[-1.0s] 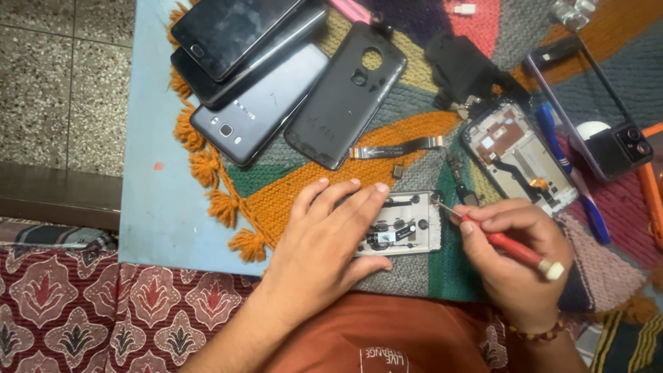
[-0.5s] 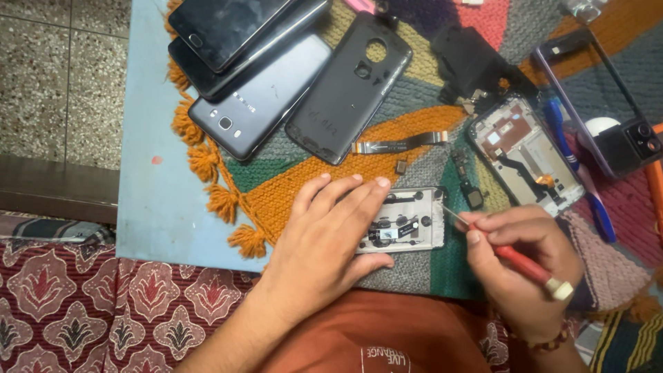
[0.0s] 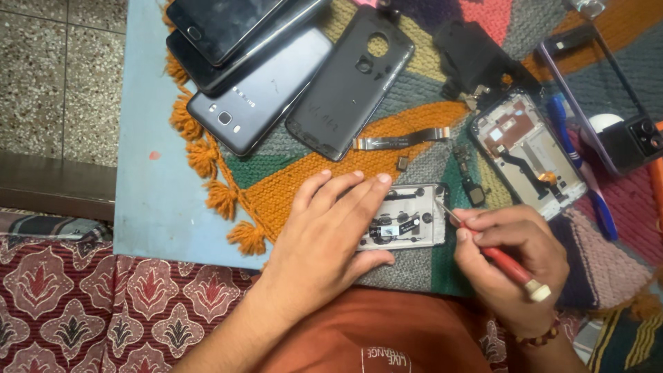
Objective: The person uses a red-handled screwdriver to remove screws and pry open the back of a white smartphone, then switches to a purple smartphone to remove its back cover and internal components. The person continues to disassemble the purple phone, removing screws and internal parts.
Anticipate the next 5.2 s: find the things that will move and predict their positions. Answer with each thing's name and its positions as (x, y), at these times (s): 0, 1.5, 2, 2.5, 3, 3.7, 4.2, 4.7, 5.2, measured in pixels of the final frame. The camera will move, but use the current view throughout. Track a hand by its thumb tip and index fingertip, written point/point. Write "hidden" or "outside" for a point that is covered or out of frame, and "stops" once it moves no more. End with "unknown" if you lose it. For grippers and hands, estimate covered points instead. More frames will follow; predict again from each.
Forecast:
red-handled screwdriver: (501, 260) (450, 297) (464, 298) (520, 257) (504, 265) (509, 277) (528, 275) (475, 262) (458, 248)
opened white smartphone frame: (385, 218) (386, 212) (389, 212) (403, 221) (403, 220) (389, 200) (360, 222) stops
left hand: (393, 263)/(384, 178) (366, 261)/(358, 181) (350, 259)/(336, 180) (366, 236)/(378, 165) (374, 225)/(356, 177) (406, 242)/(367, 165) (361, 269)/(385, 194) (393, 258)/(386, 166) (394, 261)/(384, 158)
right hand: (461, 232)/(479, 235) (419, 285)/(433, 282) (430, 284)/(445, 282) (488, 251)/(509, 242) (475, 261)/(490, 254) (486, 285)/(501, 278) (500, 271)/(522, 269) (441, 245)/(461, 246) (427, 232)/(443, 235)

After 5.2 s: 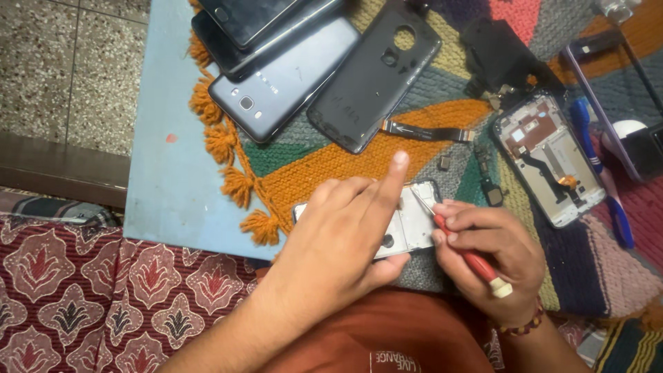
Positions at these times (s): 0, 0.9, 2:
red-handled screwdriver: (466, 252) (458, 259) (481, 249)
right hand: (434, 234)/(452, 238) (423, 243)/(440, 243) (447, 234)/(463, 236)

